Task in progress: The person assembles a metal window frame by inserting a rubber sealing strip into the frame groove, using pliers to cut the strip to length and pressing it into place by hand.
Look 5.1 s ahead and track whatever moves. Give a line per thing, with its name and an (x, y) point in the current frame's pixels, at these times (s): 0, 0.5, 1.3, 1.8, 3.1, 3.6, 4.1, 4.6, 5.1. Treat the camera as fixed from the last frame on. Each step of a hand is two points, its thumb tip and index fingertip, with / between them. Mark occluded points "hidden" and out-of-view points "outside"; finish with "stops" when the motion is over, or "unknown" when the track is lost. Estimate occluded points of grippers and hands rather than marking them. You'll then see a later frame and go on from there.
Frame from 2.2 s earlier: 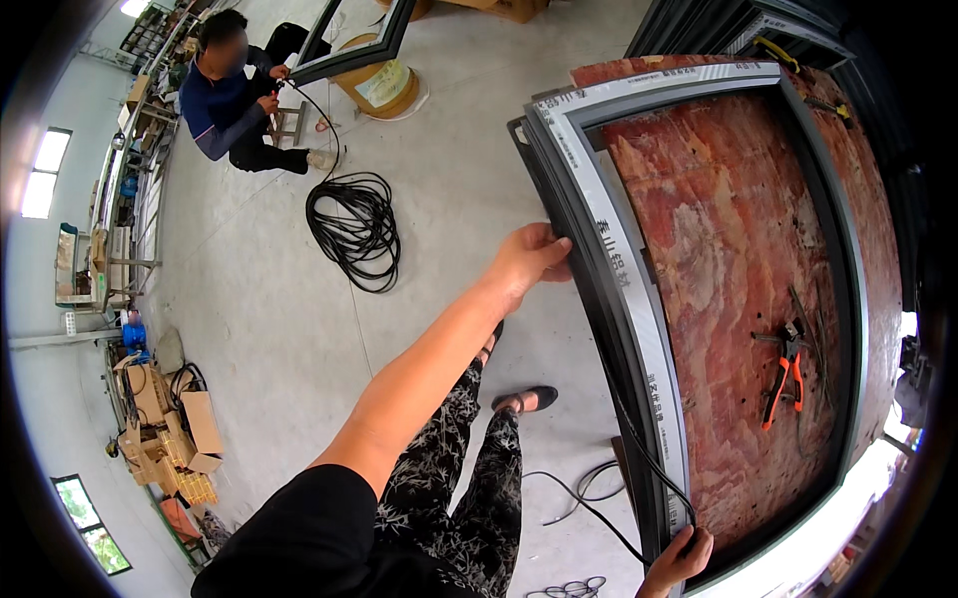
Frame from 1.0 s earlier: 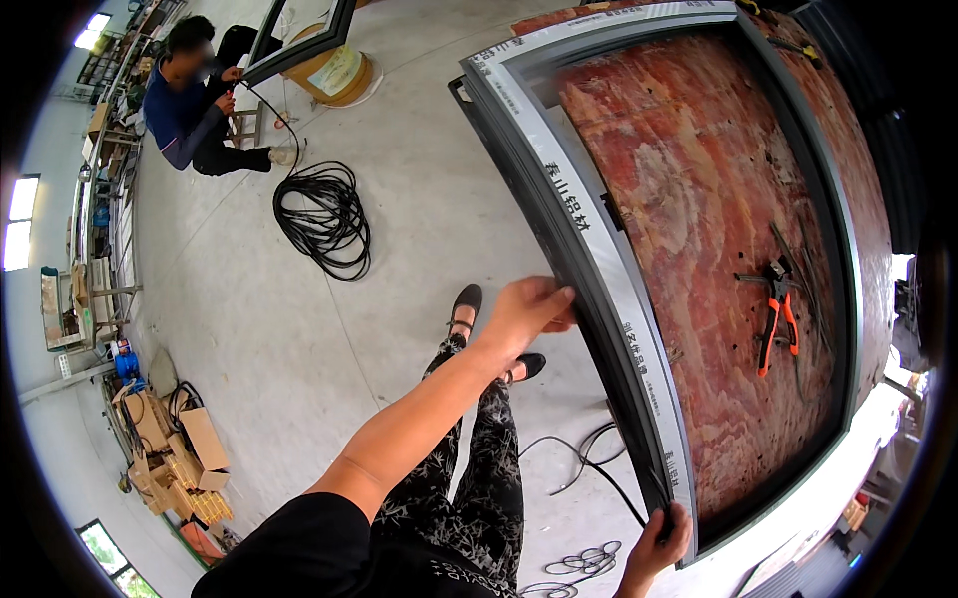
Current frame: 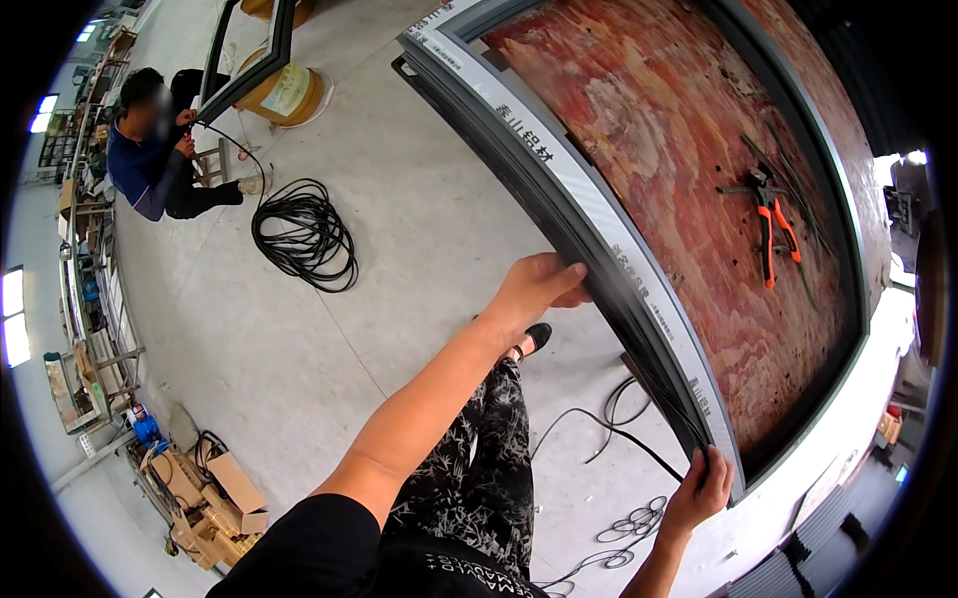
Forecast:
black rubber sealing strip: (681, 422) (678, 434) (709, 498) (712, 497) (717, 503) (707, 500) (705, 496) (699, 494) (694, 495)
left hand: (584, 264)/(588, 275) (601, 294)/(599, 298) (609, 313)/(606, 318) (636, 360)/(629, 359) (646, 380)/(642, 384) (654, 398)/(649, 399) (670, 425)/(667, 426) (665, 431)/(659, 430) (661, 431)/(650, 425)
right hand: (702, 454)/(713, 449) (689, 453)/(700, 453) (718, 528)/(721, 530) (716, 516)/(720, 516) (713, 518)/(719, 514) (702, 512)/(708, 508) (699, 507)/(705, 504) (697, 508)/(702, 505) (692, 514)/(699, 506)

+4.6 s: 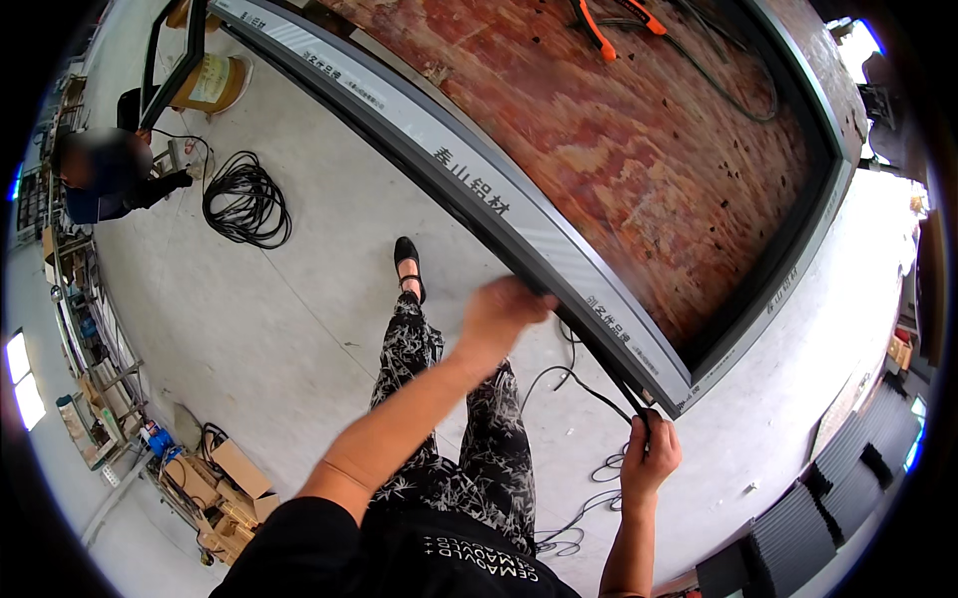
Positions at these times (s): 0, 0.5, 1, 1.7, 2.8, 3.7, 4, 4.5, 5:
grey metal window frame: (569, 75) (569, 75) (569, 75) (569, 75) (569, 75) (555, 78) (615, 130) (735, 112) (620, 14)
black rubber sealing strip: (629, 395) (621, 398) (641, 404) (646, 408) (657, 421) (615, 408) (592, 382) (469, 347) (364, 205)
left hand: (542, 296)/(541, 298) (524, 289)/(524, 291) (562, 316)/(563, 319) (574, 338)/(578, 319) (622, 382)/(623, 373) (415, 145)/(361, 127) (498, 269)/(431, 220) (467, 137)/(454, 97) (338, 184)/(382, 209)
right hand: (640, 420)/(645, 416) (636, 430)/(644, 418) (653, 431)/(661, 425) (656, 427)/(658, 432) (644, 421)/(655, 419) (629, 381)/(668, 386) (603, 474)/(623, 478) (542, 303)/(568, 344) (410, 91)/(448, 142)

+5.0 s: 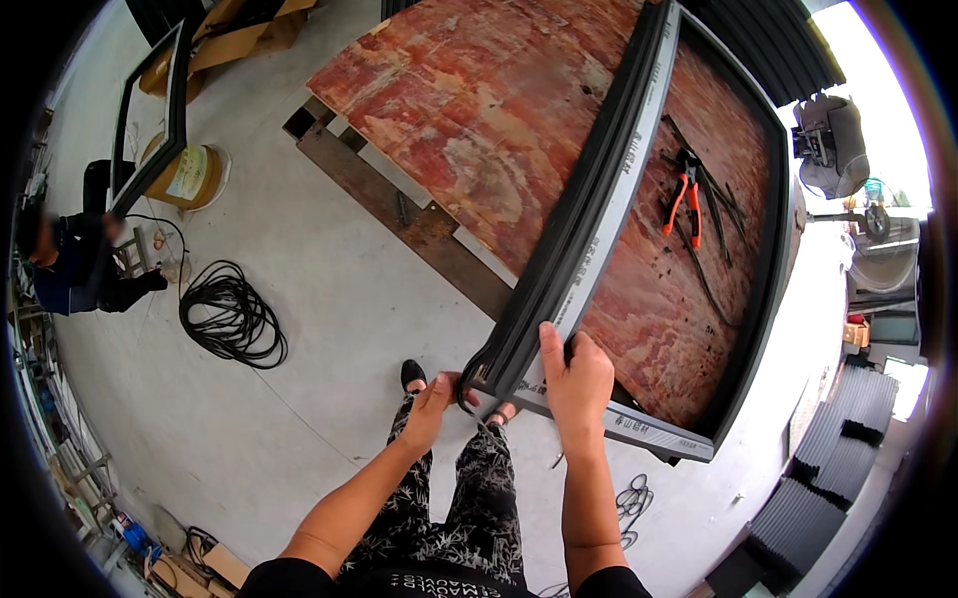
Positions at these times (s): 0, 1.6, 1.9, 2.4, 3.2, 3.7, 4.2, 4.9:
grey metal window frame: (674, 254) (671, 246) (651, 269) stops
black rubber sealing strip: (464, 389) (454, 386) (446, 380) (453, 391) (463, 386) stops
orange-handled pliers: (686, 193) (686, 193) (686, 193) (687, 182) (501, 470) (489, 436) (491, 432) (635, 453)
left hand: (442, 375)/(473, 387) (434, 390)/(442, 401) (441, 395)/(442, 400) (452, 400)/(442, 394) (459, 389)/(457, 389) (452, 388)/(449, 387) (454, 389)/(449, 386) (451, 390)/(449, 395)
right hand: (544, 328)/(567, 362) (544, 324)/(567, 357) (632, 269)/(643, 270) (667, 197)/(702, 188) (509, 503)/(494, 471) (494, 464)/(492, 423) (495, 459)/(492, 419) (617, 471)/(617, 432)

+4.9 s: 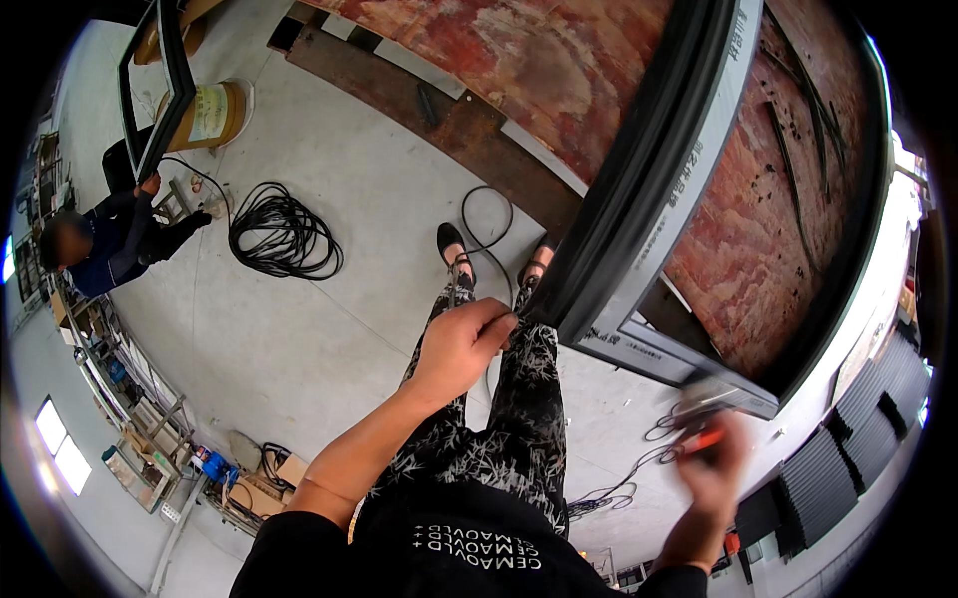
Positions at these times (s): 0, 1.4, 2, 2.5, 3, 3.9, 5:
black rubber sealing strip: (521, 315) (526, 328) (526, 343) (554, 333) (554, 331) (559, 336) (564, 333)
orange-handled pliers: (704, 426) (789, 195) stops
left hand: (506, 321)/(505, 326) (549, 287)/(536, 291) (536, 302)/(534, 302) (531, 319)/(533, 315) (530, 314)/(528, 318) (541, 319)/(539, 313) (538, 318)/(539, 317)
right hand: (680, 445)/(690, 398) (513, 360)/(503, 349) (520, 383)/(511, 371) (572, 356)/(578, 345) (577, 355)/(580, 342) (586, 351)/(587, 342) (612, 360)/(616, 350)

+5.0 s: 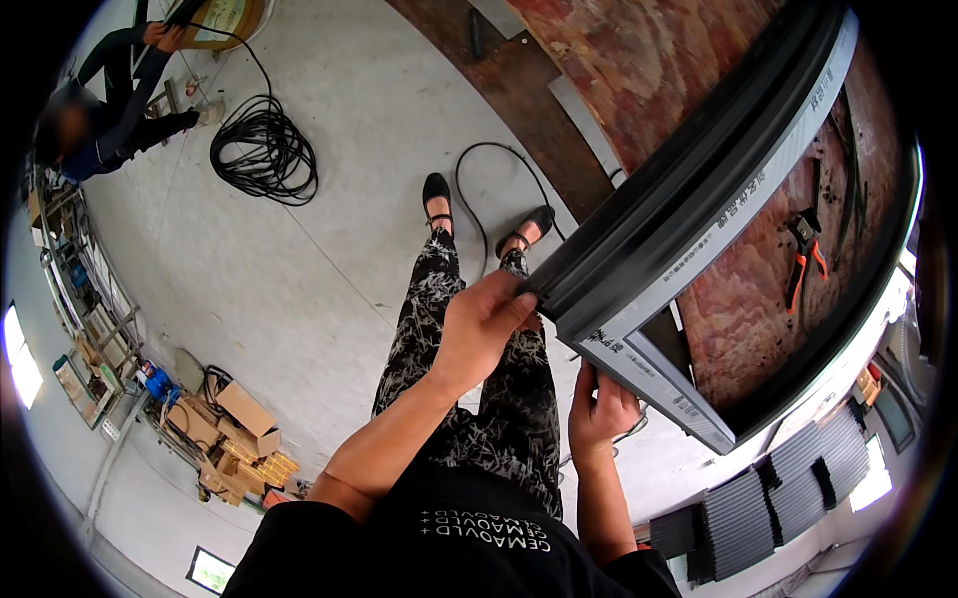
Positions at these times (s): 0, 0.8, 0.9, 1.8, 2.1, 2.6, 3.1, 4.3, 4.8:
grey metal window frame: (786, 254) (781, 198) (759, 165) (727, 126) (741, 127) (740, 154) (720, 165) (731, 187) (731, 187)
black rubber sealing strip: (551, 321) (513, 280) (491, 268) (530, 322) (528, 317) (612, 423) (554, 395) (624, 445) (616, 441)
left hand: (529, 301)/(529, 299) (445, 183)/(461, 190) (400, 135)/(417, 142) (411, 117)/(427, 125) (411, 120)/(426, 127) (412, 132)/(433, 143) (431, 147)/(449, 157) (481, 209)/(494, 214) (517, 252)/(524, 249)
right hand: (593, 361)/(599, 353) (548, 342)/(557, 319) (539, 351)/(548, 328) (591, 390)/(598, 385) (600, 445)/(607, 446) (726, 481)/(739, 473) (686, 411)/(696, 396) (632, 451)/(627, 442) (620, 446)/(621, 442)

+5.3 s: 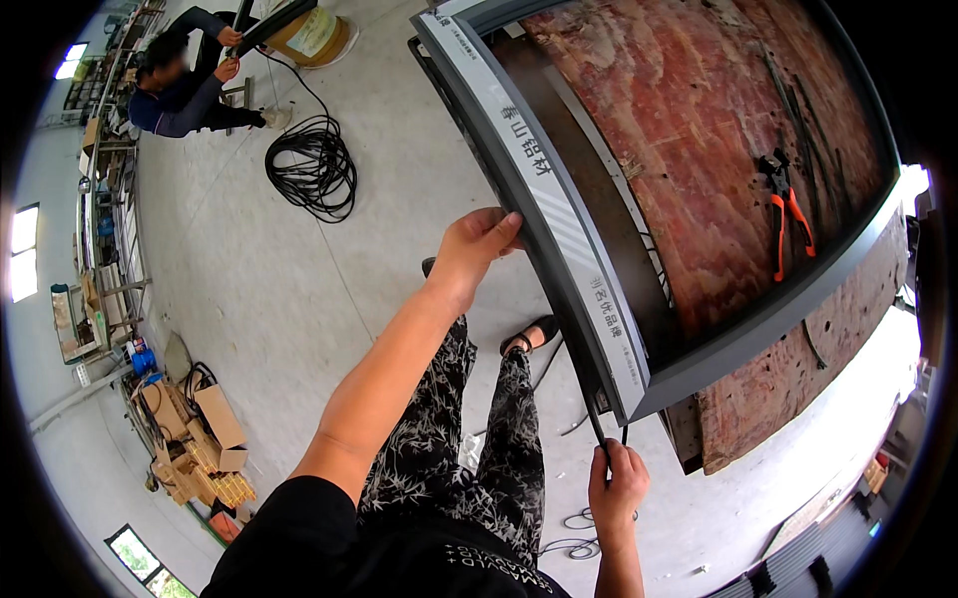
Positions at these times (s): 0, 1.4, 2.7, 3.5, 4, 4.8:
left hand: (520, 220)/(529, 226) (560, 311)/(558, 310) (588, 375)/(587, 375) (447, 109)/(455, 117) (441, 84)/(448, 96) (592, 381)/(592, 377)
right hand: (601, 452)/(608, 444) (597, 458)/(587, 465) (607, 442)/(616, 435) (611, 440)/(617, 431) (610, 439)/(619, 432) (599, 441)/(608, 433)

